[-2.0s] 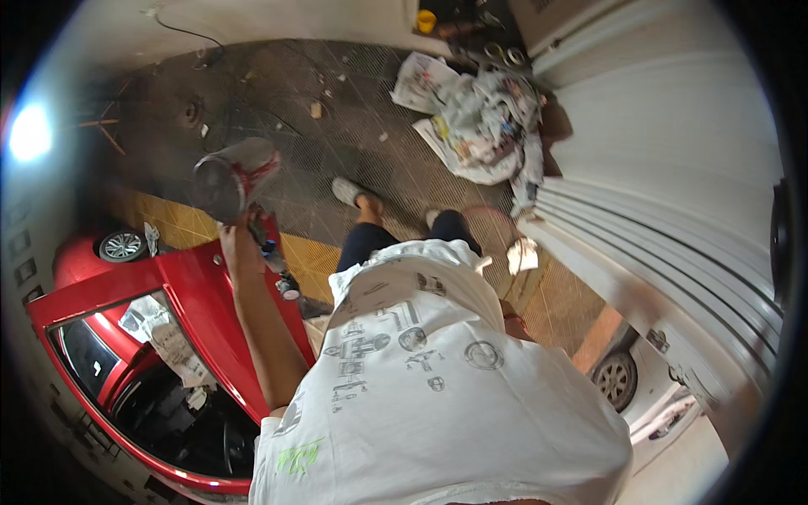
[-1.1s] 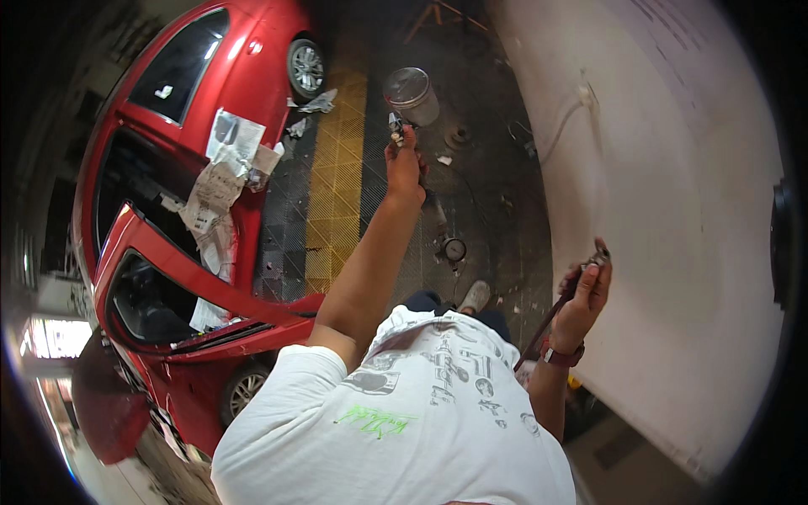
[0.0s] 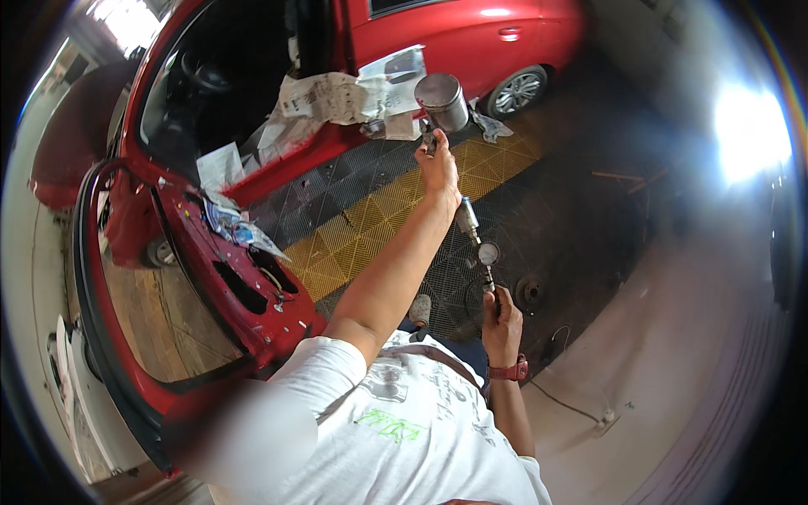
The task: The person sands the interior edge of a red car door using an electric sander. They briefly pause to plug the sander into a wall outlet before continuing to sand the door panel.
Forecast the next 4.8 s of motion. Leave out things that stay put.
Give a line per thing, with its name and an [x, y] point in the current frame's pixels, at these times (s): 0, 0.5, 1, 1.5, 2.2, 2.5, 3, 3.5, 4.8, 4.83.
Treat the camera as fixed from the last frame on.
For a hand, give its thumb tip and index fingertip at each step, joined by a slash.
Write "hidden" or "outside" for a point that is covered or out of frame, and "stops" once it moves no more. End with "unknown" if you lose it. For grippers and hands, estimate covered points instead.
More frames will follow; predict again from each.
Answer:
paint spray gun with metal cup: [437, 114] [359, 118] [387, 119] [439, 99] [523, 69] [607, 97] [632, 132] [589, 184] [387, 180] [383, 180]
red air hose: [494, 300] [479, 265] [512, 256] [553, 237] [577, 223] [603, 242] [599, 257] hidden hidden hidden
left hand: [438, 128]/[432, 145] [363, 134]/[363, 154] [396, 130]/[397, 147] [448, 112]/[443, 131] [527, 86]/[520, 98] [606, 105]/[605, 121] [624, 142]/[618, 152] [570, 189]/[568, 190] [433, 239]/[437, 235] [429, 240]/[432, 235]
right hand: [491, 295]/[493, 292] [474, 262]/[477, 261] [508, 251]/[510, 251] [549, 231]/[550, 235] [573, 216]/[567, 229] [616, 230]/[603, 235] [616, 241]/[599, 237] [574, 204]/[571, 189] [381, 202]/[388, 211] [375, 201]/[382, 210]

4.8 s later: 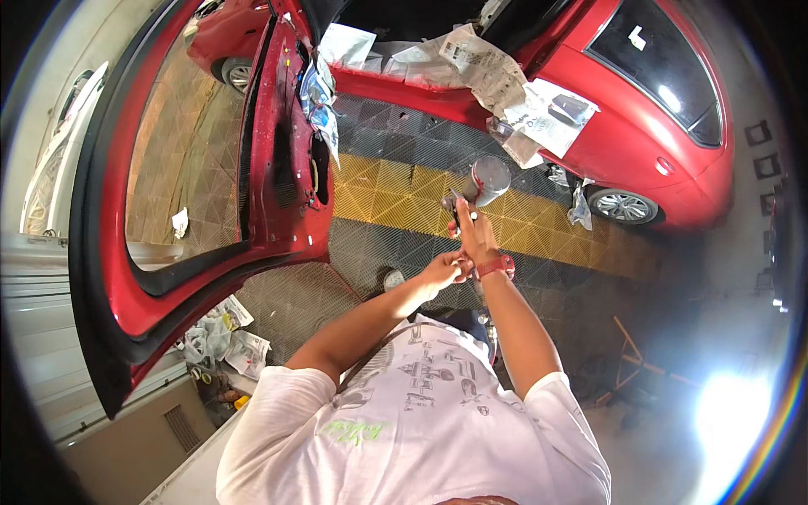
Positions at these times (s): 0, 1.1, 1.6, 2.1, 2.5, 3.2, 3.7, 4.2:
paint spray gun with metal cup: [481, 189] [464, 125] [463, 134] [410, 141] [397, 138] [381, 128] [382, 119] [386, 118]
red air hose: hidden [520, 262] [382, 161] [363, 154] [352, 154] [360, 134] [366, 121] [360, 123]
left hand: [469, 266]/[476, 264] [430, 203]/[431, 203] [393, 236]/[387, 235] [411, 201]/[409, 203] [401, 181]/[400, 181] [394, 161]/[395, 171] [401, 160]/[398, 167] [399, 151]/[403, 163]
right hand: [461, 202]/[457, 210] [455, 136]/[457, 144] [455, 142]/[454, 146] [401, 145]/[406, 151] [383, 143]/[389, 148] [375, 131]/[376, 130] [378, 118]/[377, 123] [379, 121]/[381, 123]

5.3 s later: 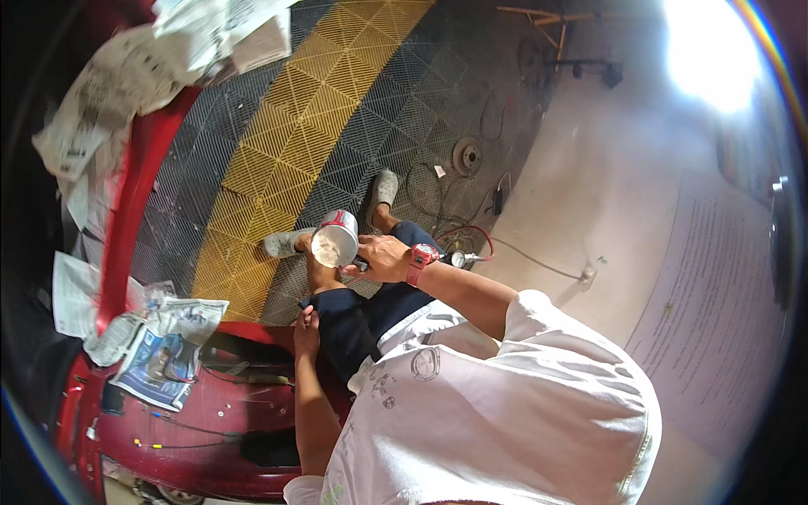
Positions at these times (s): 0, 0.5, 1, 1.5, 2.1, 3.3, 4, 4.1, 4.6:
paint spray gun with metal cup: [337, 244] [430, 209] [467, 179] [479, 181] [516, 124] [337, 61] [333, 86] stops
red air hose: [480, 235] [529, 266] [505, 303] hidden hidden [405, 247] [311, 345] stops
left hand: [315, 311]/[311, 306] [339, 292]/[331, 286] [360, 192]/[342, 182] [334, 207]/[318, 197] [301, 311]/[294, 313] [418, 191]/[401, 207] [456, 230]/[451, 231] [455, 244]/[452, 244] [457, 334]/[455, 315]
right hand: [348, 272]/[352, 251] [436, 244]/[427, 223] [470, 213]/[458, 216] [470, 211]/[467, 206] [466, 144]/[468, 125] [342, 61]/[344, 60] [376, 162]/[358, 152] [368, 167]/[347, 155] [398, 323]/[377, 322]

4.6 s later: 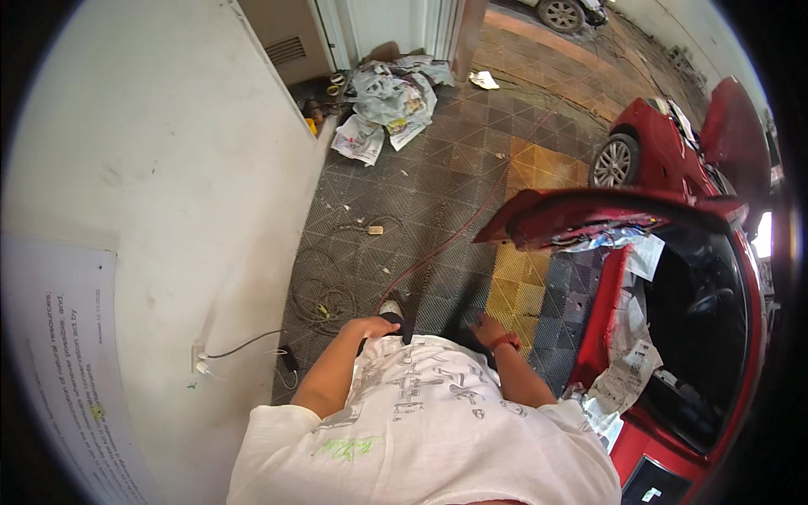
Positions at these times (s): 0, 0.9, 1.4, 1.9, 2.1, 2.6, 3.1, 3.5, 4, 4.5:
orange corded heat gun (sander): [313, 111] [313, 111] [313, 111] [313, 120] [305, 118] [315, 97] [400, 75] [456, 68] [442, 10] [471, 18]
left hand: [400, 326]/[393, 332] [337, 141]/[335, 154] [323, 109]/[322, 121] [320, 119]/[323, 130] [313, 120]/[318, 124] [319, 108]/[321, 112] [377, 76]/[375, 85] [421, 26]/[432, 43] outside [437, 24]/[448, 35]
right hand: [469, 326]/[478, 316] [439, 137]/[444, 138] [432, 201]/[438, 211] [407, 203]/[409, 215] [404, 198]/[405, 210] [402, 188]/[408, 202] [403, 118]/[410, 120] [435, 83]/[437, 90] [508, 29]/[509, 34] [455, 96]/[456, 100]

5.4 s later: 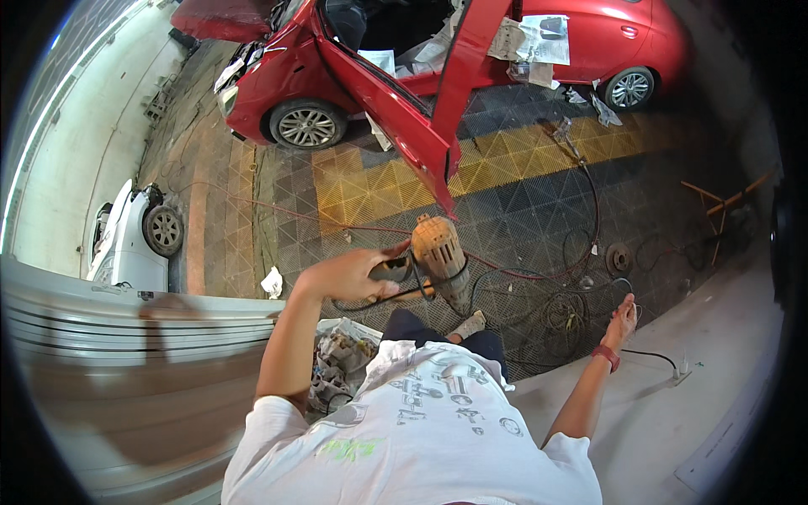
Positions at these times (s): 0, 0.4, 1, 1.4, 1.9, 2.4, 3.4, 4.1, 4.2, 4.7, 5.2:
orange corded heat gun (sander): [432, 256] [454, 199] [513, 229] [514, 264] [434, 225] [371, 177] [317, 178] [462, 208] [484, 207] [548, 141] [538, 61]
left hand: [395, 290]/[398, 248] [426, 223]/[418, 210] [444, 245]/[470, 191] [473, 270]/[514, 213] [409, 249]/[400, 226] [363, 241]/[360, 215] [306, 247]/[306, 219] [465, 274]/[459, 247] [483, 267]/[477, 244] [537, 181]/[533, 170] [539, 85]/[532, 84]
right hand: [629, 295]/[618, 301] [651, 328]/[644, 324] [635, 308]/[622, 322] [705, 271]/[699, 265] [691, 326]/[692, 318] [622, 341]/[618, 342] [627, 335]/[624, 327] [675, 315]/[682, 301] [665, 314]/[671, 301] [657, 319]/[653, 308] [662, 339]/[661, 332]

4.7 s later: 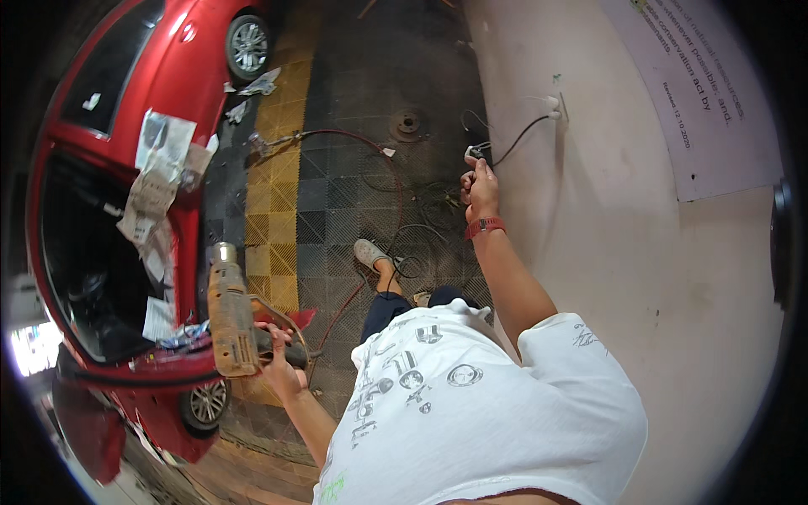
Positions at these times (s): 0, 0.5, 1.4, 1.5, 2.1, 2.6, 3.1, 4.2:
orange corded heat gun (sander): [234, 318] [159, 254] [141, 273] [138, 271] [133, 262] [119, 294] [112, 269] [120, 298]
black extension cord with white plug: [520, 135] [520, 135] [520, 135] [520, 135] [519, 138] [501, 160] hidden hidden
left hand: [274, 332]/[264, 325] [183, 248]/[183, 253] [153, 246]/[159, 254] [151, 243]/[157, 251] [146, 234]/[151, 243] [124, 261]/[133, 267] [122, 237]/[127, 246] [126, 273]/[136, 280]
right hand: [481, 160]/[466, 159] [508, 146]/[498, 144] [536, 147]/[532, 150] [538, 146]/[534, 149] [550, 129]/[539, 131] [518, 181]/[512, 183] [542, 137]/[538, 136] [547, 132]/[534, 130]

